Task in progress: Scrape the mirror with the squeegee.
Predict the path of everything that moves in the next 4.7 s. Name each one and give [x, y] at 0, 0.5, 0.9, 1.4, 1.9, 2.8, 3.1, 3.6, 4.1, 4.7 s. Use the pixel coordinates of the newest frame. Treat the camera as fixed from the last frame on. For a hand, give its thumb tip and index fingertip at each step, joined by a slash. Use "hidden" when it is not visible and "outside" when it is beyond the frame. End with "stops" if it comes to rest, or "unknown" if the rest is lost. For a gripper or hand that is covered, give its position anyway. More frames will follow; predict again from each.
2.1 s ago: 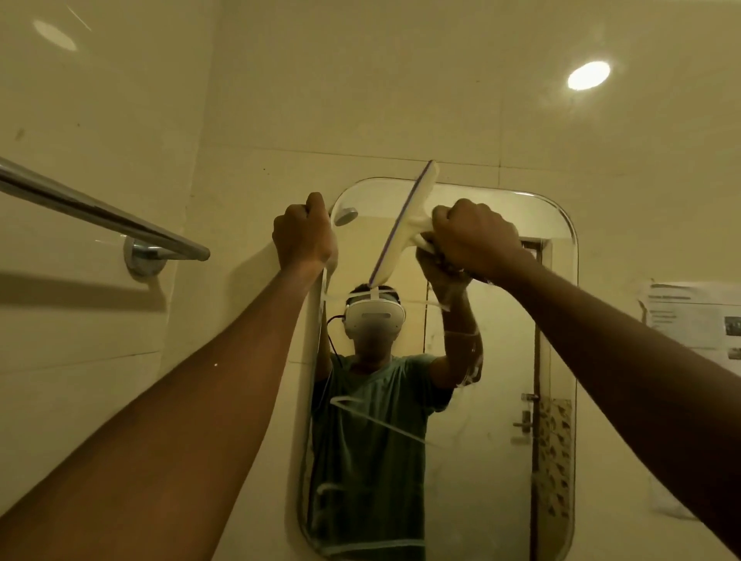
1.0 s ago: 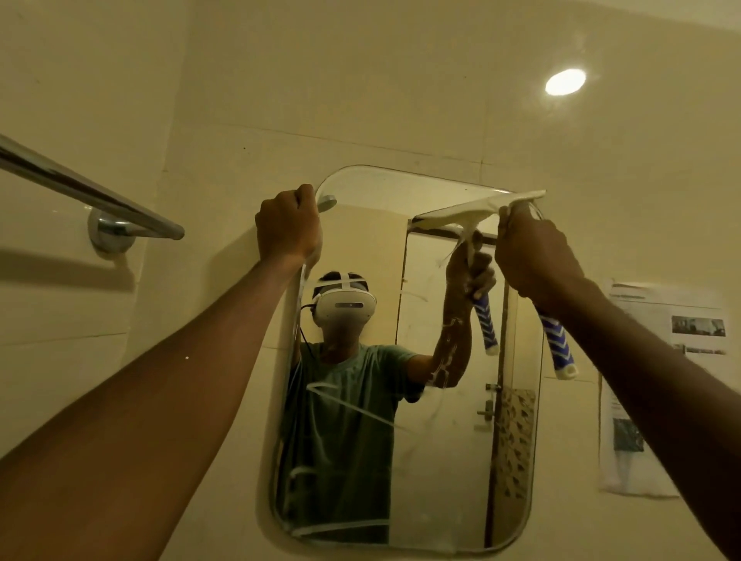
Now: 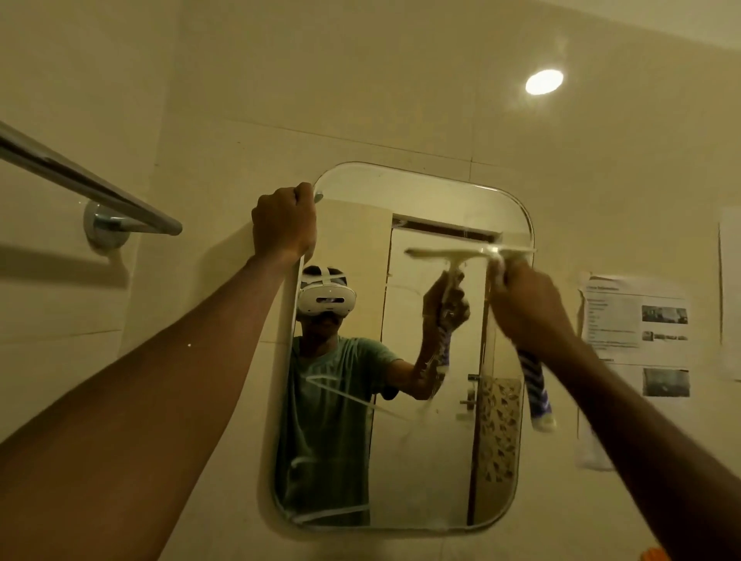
white squeegee with blue striped handle: [502, 278] [510, 301] [501, 251] [505, 224] [523, 254] [484, 352] [516, 303] [462, 289] [435, 328] [398, 316]
left hand: [295, 182]/[304, 212] [296, 183]/[304, 212] [296, 183]/[305, 214] [301, 209]/[295, 238] [296, 238]/[292, 271] [292, 243]/[296, 276] [292, 243]/[293, 273] [289, 243]/[288, 280] [288, 237]/[293, 270] [283, 233]/[296, 267]
right hand: [489, 259]/[484, 273] [496, 291]/[491, 309] [493, 239]/[484, 259] [499, 202]/[487, 227] [522, 233]/[507, 265] [474, 357]/[467, 372] [511, 285]/[499, 313] [458, 274]/[446, 299] [429, 315]/[421, 344] [382, 311]/[381, 337]

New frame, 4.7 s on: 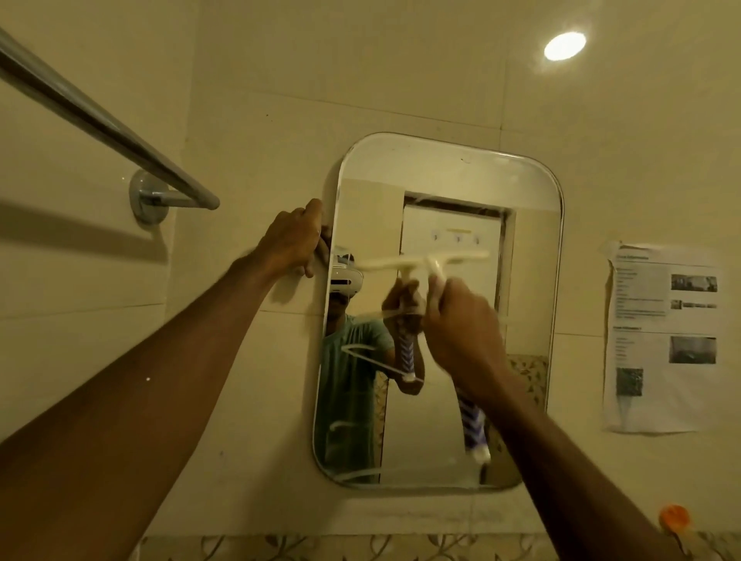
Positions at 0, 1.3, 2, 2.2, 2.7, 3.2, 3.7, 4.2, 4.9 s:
white squeegee with blue striped handle: [438, 285] [506, 307] [515, 375] [517, 377] [505, 372] [419, 344] [440, 328] [505, 343] [505, 434]
left hand: [316, 207]/[328, 240] [329, 219]/[325, 261] [331, 220]/[327, 266] [332, 221]/[328, 260] [327, 223]/[326, 266] [315, 229]/[327, 258] [317, 222]/[324, 265] [325, 257]/[322, 295] [323, 281]/[319, 306]
right hand: [421, 280]/[421, 304] [498, 298]/[490, 321] [508, 374]/[496, 391] [513, 369]/[500, 392] [500, 368]/[482, 393] [404, 354]/[408, 364] [427, 333]/[431, 346] [500, 336]/[487, 359] [502, 435]/[486, 448]

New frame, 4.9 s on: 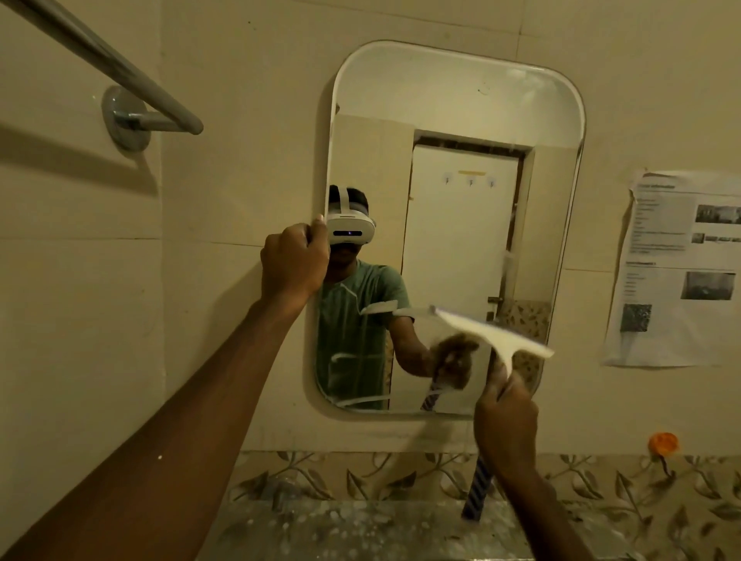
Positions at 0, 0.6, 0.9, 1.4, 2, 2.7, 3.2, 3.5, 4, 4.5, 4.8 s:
white squeegee with blue striped handle: [502, 365] [459, 393] [426, 285] [421, 332] [451, 297] [558, 364] [542, 373] [485, 430] [440, 404] [410, 388] [412, 360]
left hand: [319, 213]/[317, 242] [311, 216]/[319, 252] [310, 213]/[319, 254] [312, 215]/[319, 257] [311, 213]/[319, 249] [313, 216]/[317, 251] [307, 224]/[314, 253] [315, 224]/[316, 250] [323, 248]/[321, 279] stops
right hand: [499, 366]/[482, 378] [455, 390]/[440, 404] [421, 279]/[412, 295] [415, 332]/[403, 346] [446, 293]/[435, 310] [546, 345]/[524, 371] [543, 359]/[521, 376] [486, 417]/[467, 446] [438, 406]/[424, 423] [402, 394]/[396, 404] [409, 358]/[402, 377]

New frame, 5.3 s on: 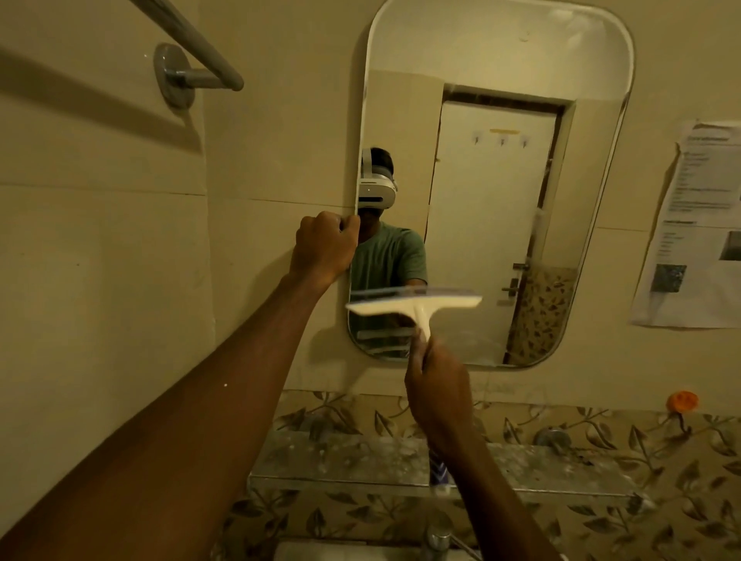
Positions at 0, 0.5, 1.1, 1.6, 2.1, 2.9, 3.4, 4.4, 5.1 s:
white squeegee with blue striped handle: [423, 330] [409, 363] [443, 366] [463, 278] [466, 247] [470, 323] [482, 267] [468, 368] [563, 401]
left hand: [354, 210]/[348, 246] [352, 212]/[351, 246] [345, 218]/[354, 251] [346, 218]/[356, 251] [347, 217]/[354, 253] [344, 223]/[348, 254] [343, 231]/[353, 261] [336, 254]/[344, 280] [347, 266]/[343, 279]
right hand: [416, 333]/[410, 347] [403, 365]/[413, 381] [439, 362]/[453, 385] [461, 277]/[456, 275] [465, 241]/[451, 256] [472, 315]/[453, 337] [484, 261]/[469, 272] [466, 371]/[479, 382] [560, 403]/[573, 433]

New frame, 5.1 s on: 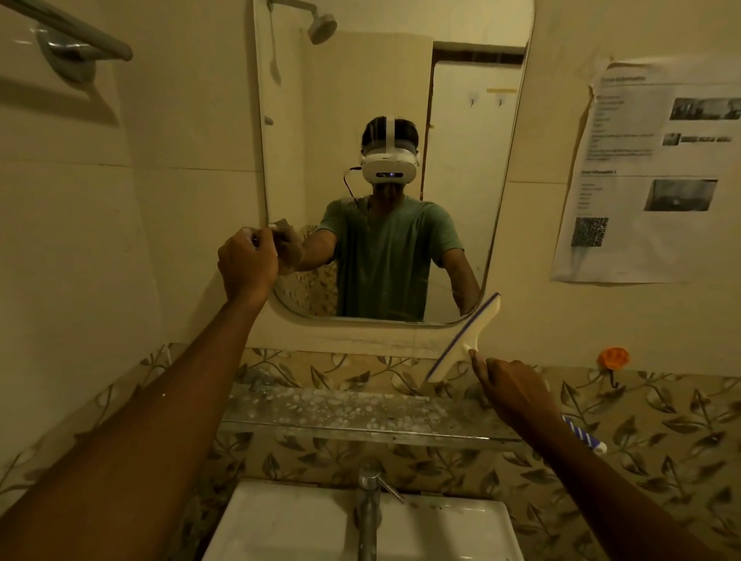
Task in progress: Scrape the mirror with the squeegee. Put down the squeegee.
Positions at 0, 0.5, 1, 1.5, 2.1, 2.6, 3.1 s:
white squeegee with blue striped handle: [476, 355] [473, 347] [483, 401] outside outside outside outside
left hand: [258, 228]/[262, 242] [328, 284]/[306, 261] [378, 380]/[368, 346] outside outside outside outside
right hand: [469, 356]/[486, 385] [474, 336]/[463, 354] [486, 395]/[481, 394] outside outside outside outside

